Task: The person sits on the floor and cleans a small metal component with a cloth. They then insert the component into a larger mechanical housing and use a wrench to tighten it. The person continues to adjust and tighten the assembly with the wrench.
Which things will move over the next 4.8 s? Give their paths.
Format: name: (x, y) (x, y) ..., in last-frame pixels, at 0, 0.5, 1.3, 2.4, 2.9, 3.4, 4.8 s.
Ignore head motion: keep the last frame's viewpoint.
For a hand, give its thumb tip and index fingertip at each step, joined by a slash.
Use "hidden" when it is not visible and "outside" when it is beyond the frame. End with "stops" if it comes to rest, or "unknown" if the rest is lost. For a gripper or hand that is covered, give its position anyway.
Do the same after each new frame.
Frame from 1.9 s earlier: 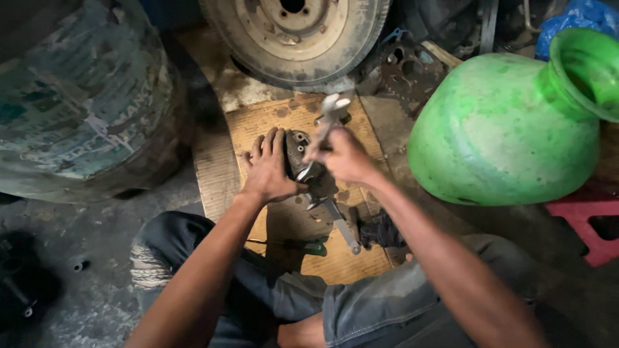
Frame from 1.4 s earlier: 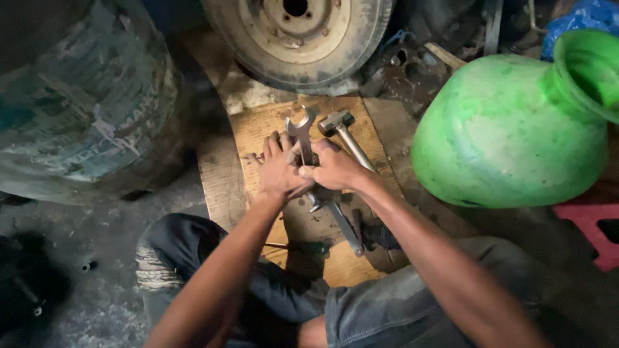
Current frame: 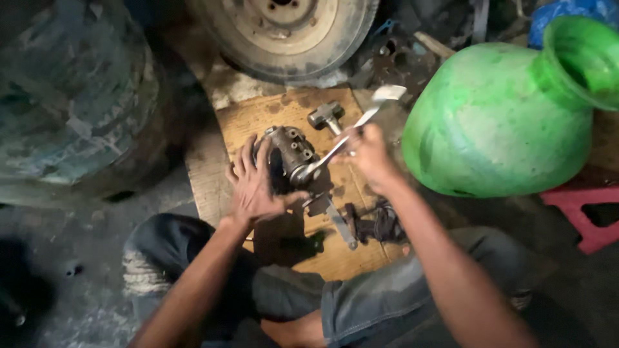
silver open-ended wrench: (346, 138) (350, 166) (341, 168) (362, 179) (336, 161) stops
round threaded metal cap: (301, 175) (303, 174) (305, 187) (295, 193) (296, 191) (305, 194) (309, 190)
dark cloth with blue patch: (382, 223) (382, 223) (382, 223) (400, 224) (367, 184) (326, 191) (313, 185)
left hand: (310, 198)/(267, 137) (306, 185)/(267, 138) (305, 192)/(272, 146) (285, 194)/(300, 181) (282, 162)/(315, 172) (288, 166)/(314, 175) (302, 169)/(316, 170)
right hand: (345, 132)/(344, 140) (355, 154)/(349, 158) (328, 178)/(336, 174) (375, 215)/(374, 209) (365, 147)/(353, 141) (310, 188)/(306, 183) (314, 180)/(310, 172)

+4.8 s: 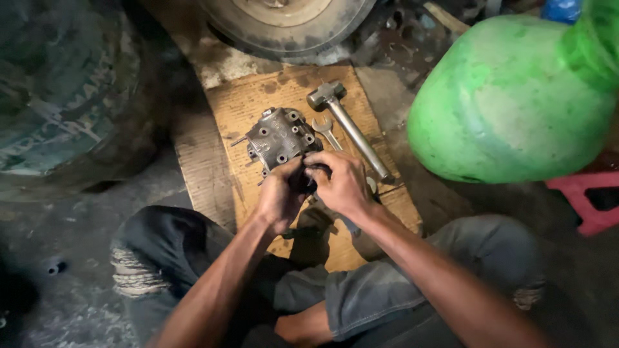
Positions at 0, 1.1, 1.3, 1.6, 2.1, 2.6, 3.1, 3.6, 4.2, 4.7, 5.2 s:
round threaded metal cap: (306, 178) (295, 180) (296, 180) (296, 180) (297, 180) (296, 184) (295, 184) (294, 180) (295, 183) (271, 175) (215, 151)
dark cloth with blue patch: (319, 186) (323, 203) (317, 191) (308, 202) (329, 194) (316, 206) (314, 209) (327, 202) (312, 213) (348, 204) (318, 199)
left hand: (298, 156)/(314, 156) (296, 158)/(297, 139) (297, 165)/(317, 154) (288, 161)/(299, 163) (279, 155)/(304, 161) (285, 162)/(306, 164) (289, 164)/(304, 169) (281, 155)/(311, 158) (292, 164)/(319, 163) (262, 148)/(278, 145) (232, 132)/(216, 143)
right hand: (312, 168)/(307, 159) (306, 181)/(306, 177) (309, 187)/(303, 177) (301, 191)/(298, 183) (333, 157)/(335, 152) (299, 177)/(298, 169) (298, 197)/(298, 189) (316, 178)/(314, 164) (297, 194)/(294, 189) (344, 165)/(345, 157) (303, 159)/(306, 153)

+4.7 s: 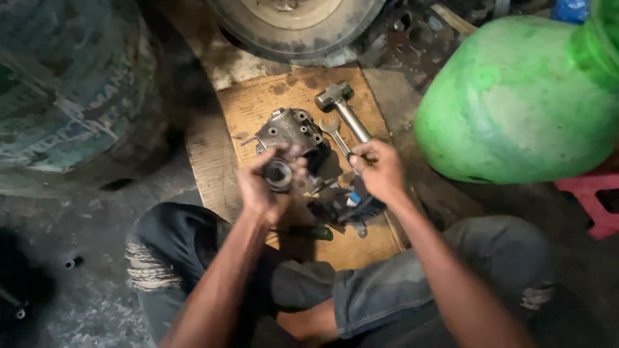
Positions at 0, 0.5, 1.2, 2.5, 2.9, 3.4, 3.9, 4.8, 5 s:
round threaded metal cap: (278, 174) (224, 152) (226, 159) (233, 152) (231, 152) (230, 153) (222, 154) (324, 174) (328, 169)
dark cloth with blue patch: (352, 203) (323, 198) (323, 202) (319, 195) (320, 200) (317, 198) (360, 189) (387, 192) (387, 192)
left hand: (270, 148)/(285, 145) (240, 133)/(224, 144) (249, 139)/(238, 153) (248, 139)/(239, 149) (247, 141)/(239, 153) (245, 141)/(236, 153) (236, 135)/(227, 150) (312, 188)/(313, 162) (251, 131)/(245, 132)
right hand: (349, 166)/(350, 158) (309, 160)/(312, 155) (323, 176)/(312, 173) (317, 158)/(324, 164) (316, 168)/(318, 171) (306, 165)/(308, 170) (384, 142)/(375, 149) (322, 187)/(324, 156) (315, 179)/(330, 148)

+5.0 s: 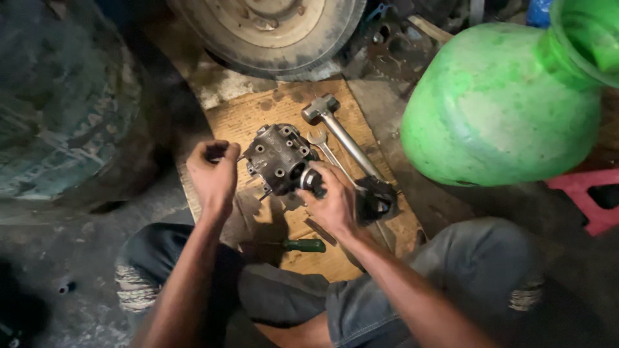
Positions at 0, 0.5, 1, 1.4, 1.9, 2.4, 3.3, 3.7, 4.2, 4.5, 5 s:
round threaded metal cap: (310, 180) (299, 176) (299, 171) (298, 172) (300, 171) (298, 173) stops
left hand: (233, 147)/(228, 148) (237, 155)/(235, 158) (240, 156)/(233, 159) (241, 157)/(234, 160) (240, 157)/(234, 160) (242, 161)/(237, 161) (242, 161)/(238, 162) (241, 160)/(233, 159) (255, 191)/(226, 156) (256, 191)/(223, 154) (276, 196)/(227, 147)
right hand: (299, 190)/(312, 159) (287, 187)/(300, 165) (286, 179)/(305, 164) (287, 184)/(300, 167) (285, 173)/(304, 169) (284, 181)/(302, 163) (284, 176)/(307, 166) (289, 178)/(309, 175) (293, 181)/(308, 175) (293, 181)/(307, 176) (298, 172)/(309, 188)

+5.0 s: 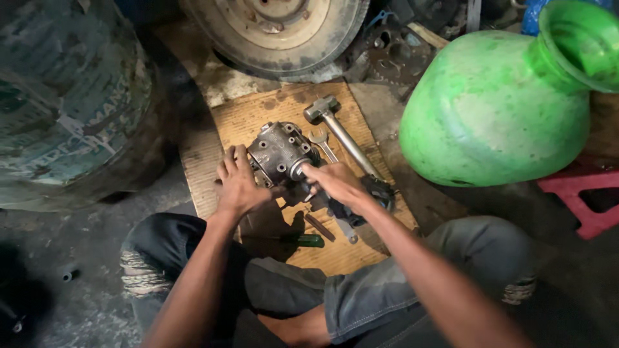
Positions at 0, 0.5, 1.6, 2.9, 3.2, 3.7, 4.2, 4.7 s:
silver open-ended wrench: (334, 159) (334, 159) (334, 159) (334, 159) (334, 159) (334, 159) (331, 166) (359, 125)
left hand: (283, 192)/(237, 144) (281, 190)/(240, 150) (283, 192)/(237, 149) (284, 192)/(236, 148) (284, 192)/(235, 150) (283, 192)/(238, 148) (300, 184)/(242, 138) (301, 182)/(246, 139)
right hand: (305, 169)/(315, 186) (290, 168)/(318, 179) (302, 184)/(306, 162) (302, 181)/(306, 160) (291, 178)/(308, 165) (313, 156)/(333, 181) (342, 183)/(349, 176) (350, 126)/(351, 122)

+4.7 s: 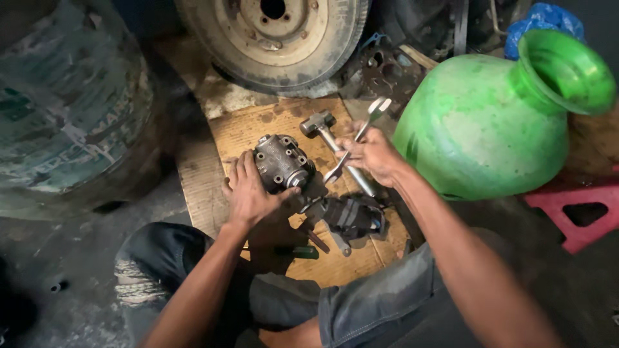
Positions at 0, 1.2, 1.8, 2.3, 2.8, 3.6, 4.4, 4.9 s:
silver open-ended wrench: (357, 139) (263, 185) (284, 153) (280, 147) (304, 134) (333, 131) (337, 143) (335, 148)
left hand: (298, 192)/(246, 150) (292, 191)/(252, 147) (300, 199)/(248, 157) (301, 192)/(248, 158) (306, 189)/(251, 156) (316, 192)/(252, 139) (311, 185)/(250, 140) (306, 187)/(266, 126)
right hand: (346, 140)/(347, 136) (288, 180)/(280, 182) (297, 164)/(289, 156) (300, 161)/(293, 161) (303, 150)/(302, 145) (329, 134)/(332, 129) (325, 150)/(334, 141) (316, 138)/(331, 138)

